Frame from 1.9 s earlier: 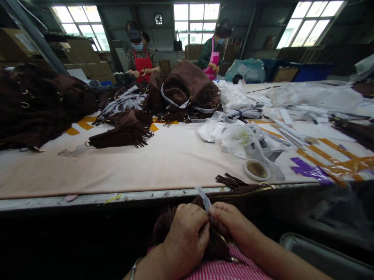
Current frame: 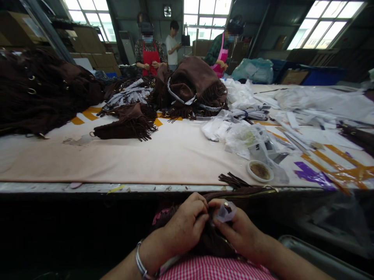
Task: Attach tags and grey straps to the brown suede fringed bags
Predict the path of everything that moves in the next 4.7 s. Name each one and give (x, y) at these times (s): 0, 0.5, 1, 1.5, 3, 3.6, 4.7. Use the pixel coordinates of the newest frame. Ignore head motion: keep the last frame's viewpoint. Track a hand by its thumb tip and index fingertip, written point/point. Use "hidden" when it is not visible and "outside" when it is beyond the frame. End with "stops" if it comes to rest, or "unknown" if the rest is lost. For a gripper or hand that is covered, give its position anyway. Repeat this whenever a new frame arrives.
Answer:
brown suede fringed bag: (207, 237) (208, 240) (209, 239) (210, 241) (208, 240) (216, 248) (211, 241)
tassel in translucent plastic sleeve: (225, 212) (229, 209) (229, 218) (228, 230) (229, 220) (218, 212) (191, 218)
left hand: (204, 213)/(207, 219) (213, 225)/(213, 223) (208, 220)/(214, 225) (213, 222)/(216, 226) (213, 212)/(214, 213) (228, 245)/(226, 234) (209, 223)/(210, 227)
right hand: (216, 221)/(208, 209) (216, 217)/(212, 204) (217, 222)/(211, 209) (220, 229)/(211, 223) (218, 224)/(219, 227) (217, 227)/(215, 230) (218, 231)/(208, 235)

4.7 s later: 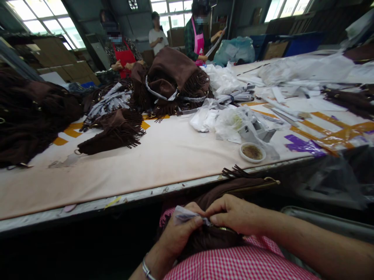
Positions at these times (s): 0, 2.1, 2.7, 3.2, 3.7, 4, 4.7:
brown suede fringed bag: (209, 235) (165, 208) (146, 213) (162, 224) (178, 211) (187, 207) (186, 204)
tassel in translucent plastic sleeve: (187, 216) (149, 182) (143, 181) (146, 182) (144, 180) (156, 179) (157, 177)
left hand: (204, 218)/(207, 221) (113, 201)/(107, 194) (193, 180)/(195, 175) (109, 197)/(104, 193) (120, 215)/(132, 204) (141, 218)/(153, 212) (143, 202)/(134, 197)
right hand: (215, 223)/(206, 229) (216, 174)/(213, 172) (211, 174)/(210, 159) (206, 172)/(208, 162) (199, 160)/(200, 159) (190, 152)/(192, 141) (204, 166)/(205, 155)

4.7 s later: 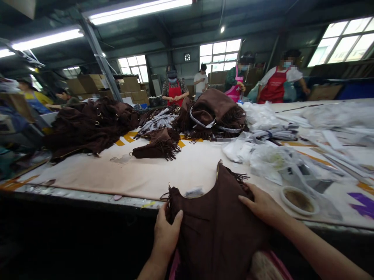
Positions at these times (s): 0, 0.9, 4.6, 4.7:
brown suede fringed bag: (219, 229) (210, 196) hidden (241, 232)
tassel in translucent plastic sleeve: (194, 192) (201, 216) hidden hidden
small white wrapping paper: hidden hidden (269, 194) (252, 205)
left hand: (181, 210)/(171, 203) (166, 209)/(175, 205) unknown
right hand: (241, 195)/(241, 184) (255, 193)/(250, 195) (263, 184)/(262, 189) (253, 198)/(252, 202)

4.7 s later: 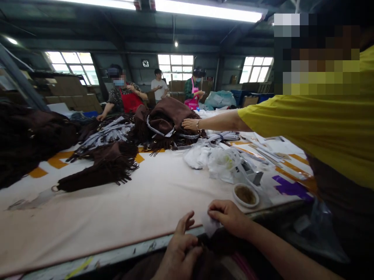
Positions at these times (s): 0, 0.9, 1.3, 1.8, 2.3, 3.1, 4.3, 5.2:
brown suede fringed bag: (202, 266) (200, 271) (200, 274) outside outside outside outside outside
small white wrapping paper: (210, 224) (200, 234) (194, 239) (201, 238) (197, 243) (195, 240) (201, 246) (196, 257)
right hand: (210, 215)/(210, 220) (232, 205)/(231, 207) (199, 247)/(196, 243) (204, 230)/(204, 237) (200, 248)/(195, 237) (198, 251)/(195, 251) (199, 246)/(200, 251) (200, 254)/(195, 254)

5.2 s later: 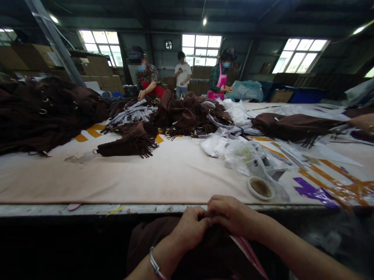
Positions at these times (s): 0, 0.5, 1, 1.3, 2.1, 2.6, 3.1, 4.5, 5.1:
brown suede fringed bag: (202, 254) (201, 258) (202, 256) (202, 258) (203, 255) (176, 252) (181, 249) (180, 245) hidden
small white wrapping paper: (209, 220) (216, 217) (215, 221) (216, 218) (216, 221) (216, 230) (216, 234) hidden hidden
left hand: (215, 221)/(216, 226) (218, 230)/(216, 228) (208, 229)/(217, 229) (212, 227)/(217, 228) (200, 219)/(210, 215) (217, 225)/(223, 246) (227, 232)/(222, 240) (206, 241)/(207, 253) unknown
right hand: (214, 219)/(209, 218) (215, 222)/(204, 213) (216, 223)/(206, 212) (217, 222)/(206, 211) (219, 220)/(219, 226) (218, 229)/(220, 241) (217, 254)/(216, 262) (211, 239)/(208, 245) (284, 159)/(284, 163)

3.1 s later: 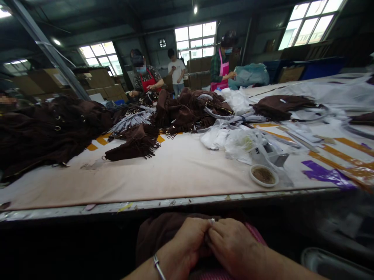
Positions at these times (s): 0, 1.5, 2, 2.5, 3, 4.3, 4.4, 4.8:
brown suede fringed bag: (178, 237) (178, 234) hidden hidden hidden (176, 242) stops
small white wrapping paper: (212, 222) hidden hidden hidden hidden (208, 225) (208, 227) (206, 230)
left hand: (221, 220)/(217, 228) (203, 230)/(205, 240) unknown
right hand: (213, 241)/(212, 248) (207, 228)/(204, 233) (284, 143)/(284, 147) (281, 145)/(282, 149) (280, 162)/(277, 166) (212, 230)/(214, 237) (213, 230)/(215, 239) (216, 241)/(210, 232)

